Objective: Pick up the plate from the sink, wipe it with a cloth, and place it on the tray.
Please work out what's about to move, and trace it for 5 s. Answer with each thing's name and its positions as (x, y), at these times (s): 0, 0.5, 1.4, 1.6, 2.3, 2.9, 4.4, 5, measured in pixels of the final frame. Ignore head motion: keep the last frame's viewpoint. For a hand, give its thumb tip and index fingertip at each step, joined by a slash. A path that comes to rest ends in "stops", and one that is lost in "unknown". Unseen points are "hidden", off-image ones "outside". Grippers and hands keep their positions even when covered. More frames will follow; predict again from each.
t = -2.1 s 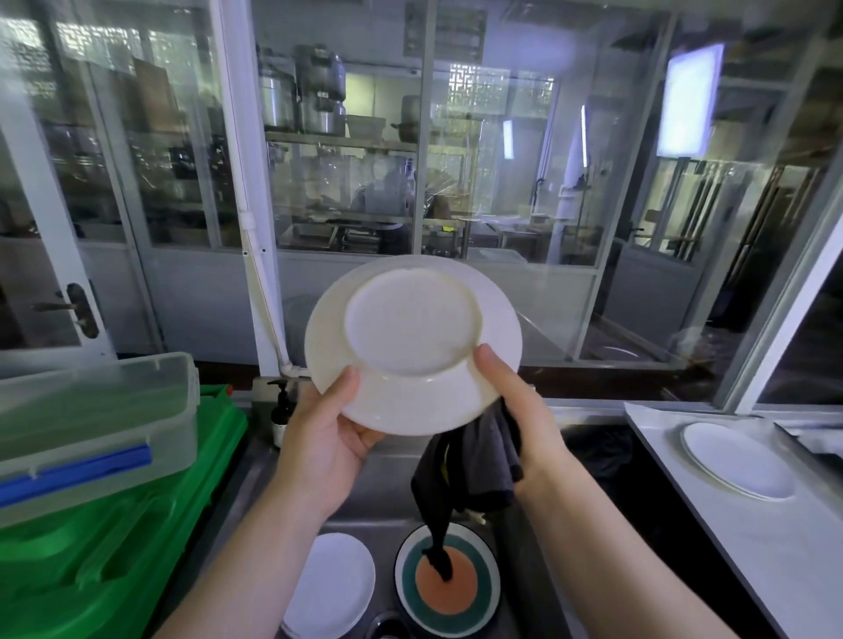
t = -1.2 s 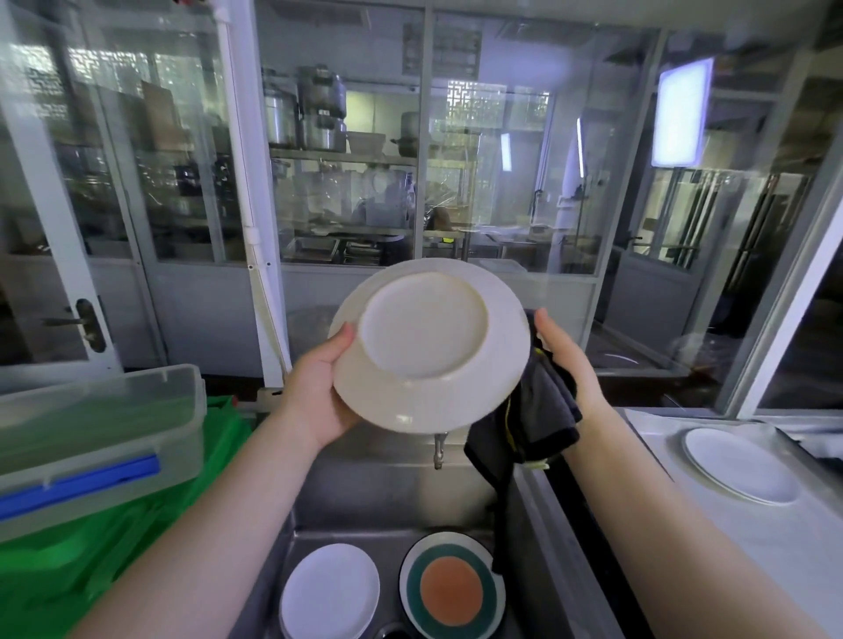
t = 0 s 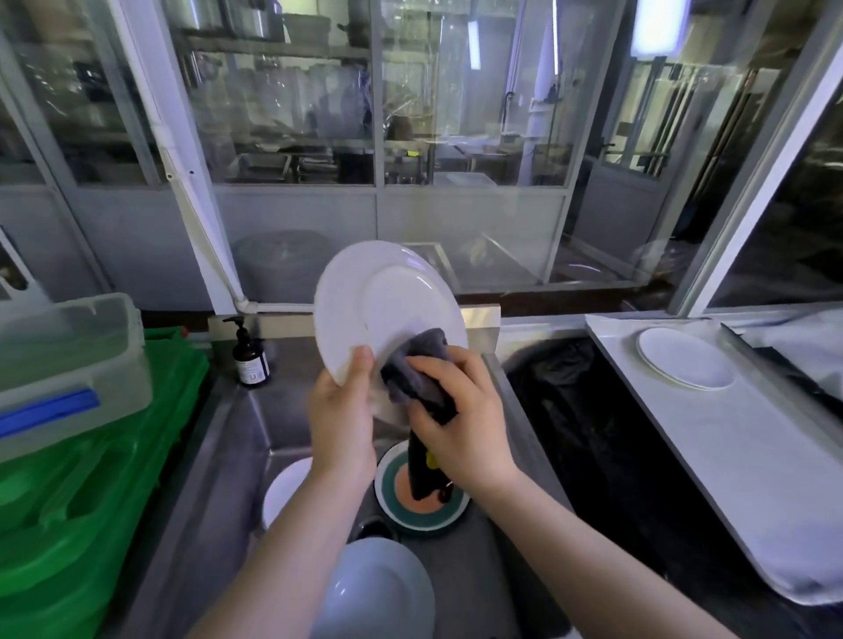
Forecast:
white plate: (389, 323) (446, 476) (494, 496) (520, 508) (620, 446) (756, 406) (693, 357) (690, 356)
dark gray and yellow cloth: (421, 386) (548, 501) (580, 592) stops
left hand: (362, 345)/(373, 342) (432, 475)/(424, 502) (488, 515)/(459, 549) (510, 545)/(486, 555) (542, 459)/(562, 456) (662, 400)/(661, 371) (615, 410)/(608, 393) (590, 444)/(585, 428)
right hand: (415, 401)/(410, 359) (531, 494)/(528, 463) (547, 518)/(535, 507) (549, 466)/(511, 501) (658, 486)/(643, 460) (788, 442)/(780, 440) (716, 379)/(729, 383) (657, 421)/(643, 410)

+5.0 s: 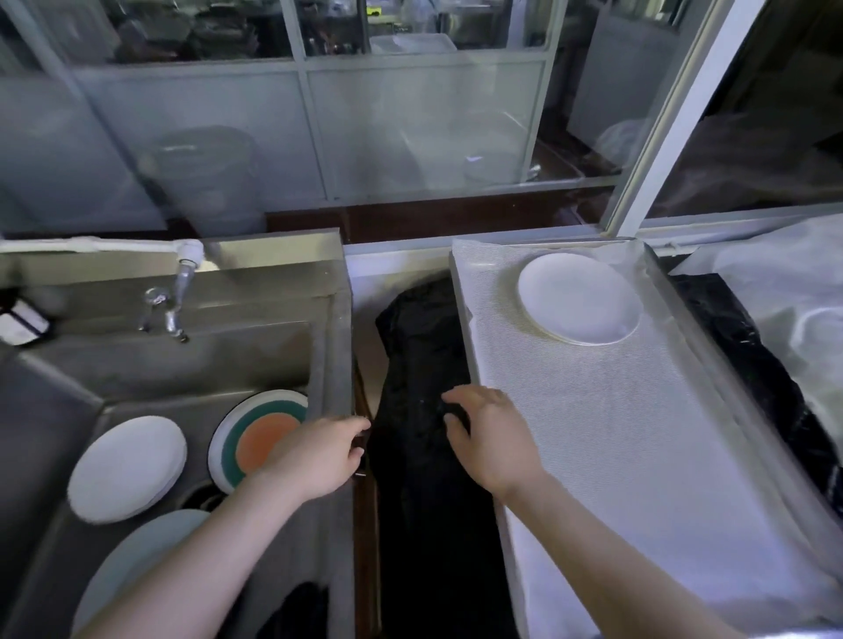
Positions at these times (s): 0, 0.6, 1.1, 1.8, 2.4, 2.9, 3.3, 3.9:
white plate: (126, 468) (126, 468) (126, 468) (131, 463) (141, 467) (118, 484) (7, 526) (10, 566)
left hand: (362, 438)/(374, 411) outside/(17, 634) outside outside outside outside outside outside
right hand: (450, 411)/(444, 391) (111, 636)/(119, 638) (64, 601)/(68, 593) (157, 485)/(167, 498) (164, 487)/(176, 492) (144, 503)/(140, 504) (63, 550)/(54, 554) outside/(133, 628)

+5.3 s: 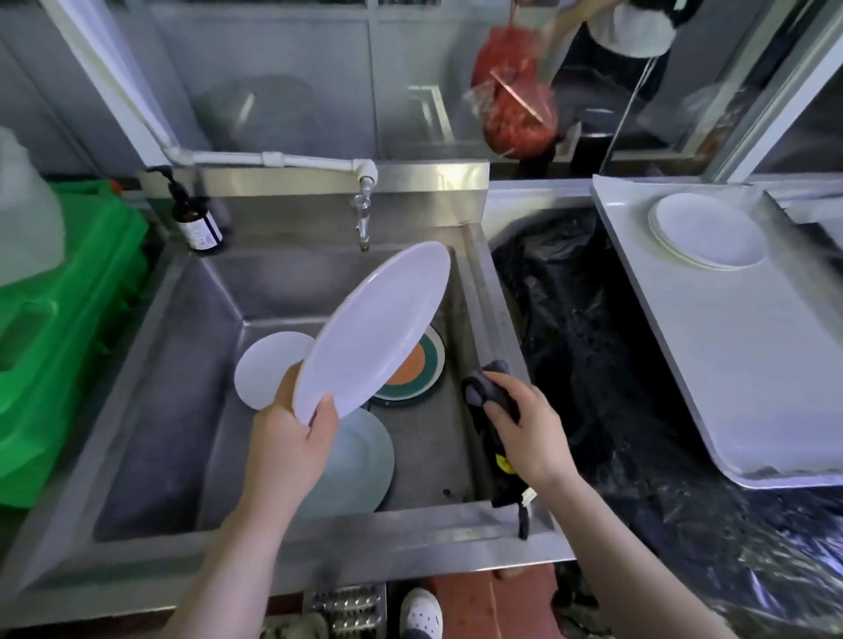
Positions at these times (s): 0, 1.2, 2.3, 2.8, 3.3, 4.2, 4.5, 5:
white plate: (374, 329) (126, 250) (159, 283) (184, 300) (233, 305) (189, 286) (154, 273) (132, 260)
dark gray and yellow cloth: (495, 422) (312, 266) (308, 210) (333, 208) (177, 278) (162, 304) (168, 317) (239, 324)
left hand: (323, 391)/(312, 364) (148, 353)/(134, 293) (167, 385)/(176, 325) (183, 392)/(186, 339) (208, 387)/(220, 331) (186, 389)/(191, 340) (184, 385)/(169, 345) (115, 330)/(159, 290)
right hand: (486, 402)/(480, 372) (298, 293)/(252, 268) (242, 213)/(233, 152) (276, 189)/(271, 126) (133, 297)/(84, 258) (142, 323)/(61, 280) (157, 338)/(72, 307) (241, 342)/(156, 317)

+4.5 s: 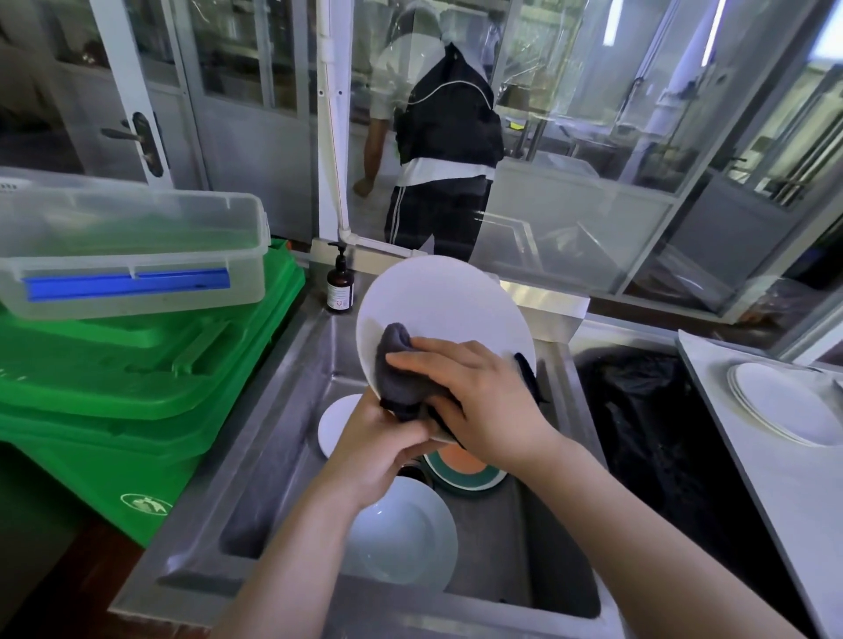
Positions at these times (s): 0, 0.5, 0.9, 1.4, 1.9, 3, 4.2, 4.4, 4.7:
white plate: (445, 345) (426, 331) (471, 302) (534, 358) (498, 327) (445, 234) (491, 302) (488, 306) (484, 321)
dark gray and yellow cloth: (406, 373) (445, 390) (544, 338) (563, 379) (551, 401) (482, 290) (542, 268) (506, 298) (499, 300)
left hand: (437, 431)/(445, 399) (411, 378)/(423, 354) (433, 364)/(450, 333) (471, 390)/(467, 374) (424, 346)/(409, 288) (418, 255)/(421, 239) (483, 324)/(496, 316) (474, 327)/(487, 318) (476, 341)/(485, 344)
right hand: (435, 391)/(396, 356) (482, 409)/(435, 376) (547, 365)/(548, 308) (643, 298)/(551, 304) (570, 320)/(526, 312) (475, 329)/(466, 272) (544, 292)/(535, 245) (525, 333)/(496, 285) (506, 327)/(488, 280)

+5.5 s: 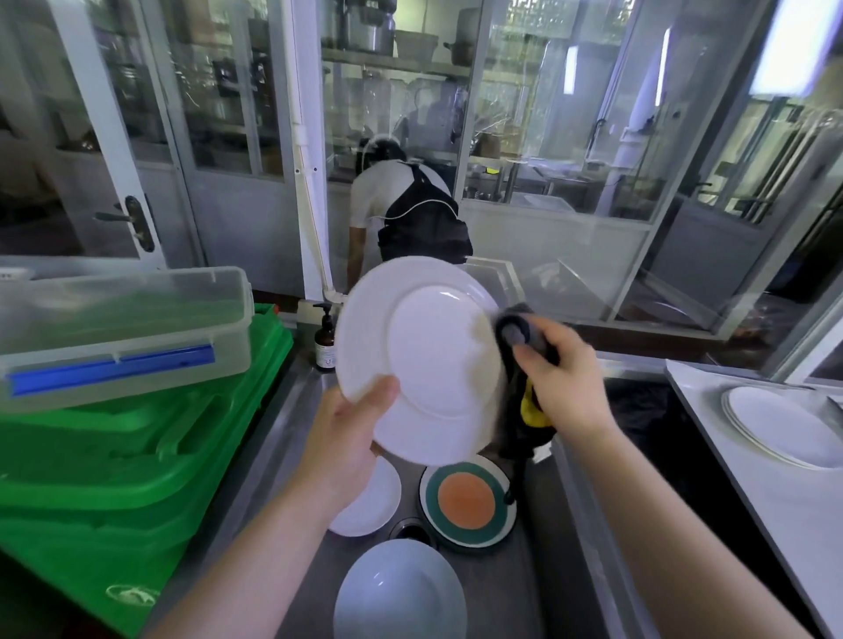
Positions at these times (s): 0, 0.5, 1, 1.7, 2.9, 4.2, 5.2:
white plate: (423, 360) (408, 338) (448, 359) (431, 347) (437, 387) (444, 384) (435, 368)
dark gray and yellow cloth: (523, 382) (478, 406) (517, 463) (560, 384) (465, 406) (480, 442) (537, 424)
left hand: (402, 383)/(406, 355) (374, 355)/(380, 331) (405, 379)/(423, 359) (355, 347)/(370, 333) (413, 402)/(421, 414) (406, 459)/(443, 423) (385, 407)/(391, 356)
right hand: (515, 343)/(507, 320) (476, 417)/(463, 378) (526, 359)/(497, 362) (566, 341)/(566, 330) (455, 416)/(451, 385) (496, 348)/(472, 366) (561, 372)/(549, 373)

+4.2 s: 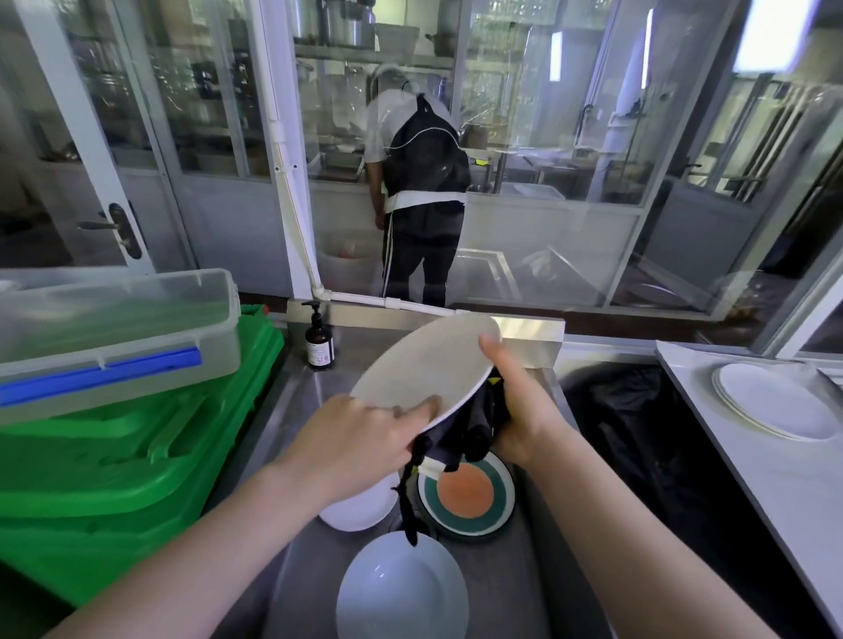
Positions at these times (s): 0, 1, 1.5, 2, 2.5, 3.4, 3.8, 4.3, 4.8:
white plate: (425, 373) (415, 356) (430, 363) (443, 384) (437, 361) (405, 350) (436, 379) (454, 472) (482, 521)
dark gray and yellow cloth: (464, 428) (524, 407) (496, 343) (409, 353) (392, 387) (441, 411) (518, 373) (596, 487) (628, 635)
left hand: (390, 449)/(425, 411) (366, 398)/(370, 346) (389, 408)/(398, 356) (397, 422)/(409, 384) (374, 441)/(394, 384) (347, 367)/(379, 365) (381, 385)/(391, 374) (401, 455)/(415, 454) (434, 499)/(442, 500)
right hand: (474, 333)/(455, 354) (541, 355)/(530, 357) (466, 352)/(498, 302) (415, 381)/(387, 323) (376, 418)/(351, 368) (448, 433)/(398, 407) (536, 401)/(502, 354) (603, 520)/(586, 465) outside/(603, 604)

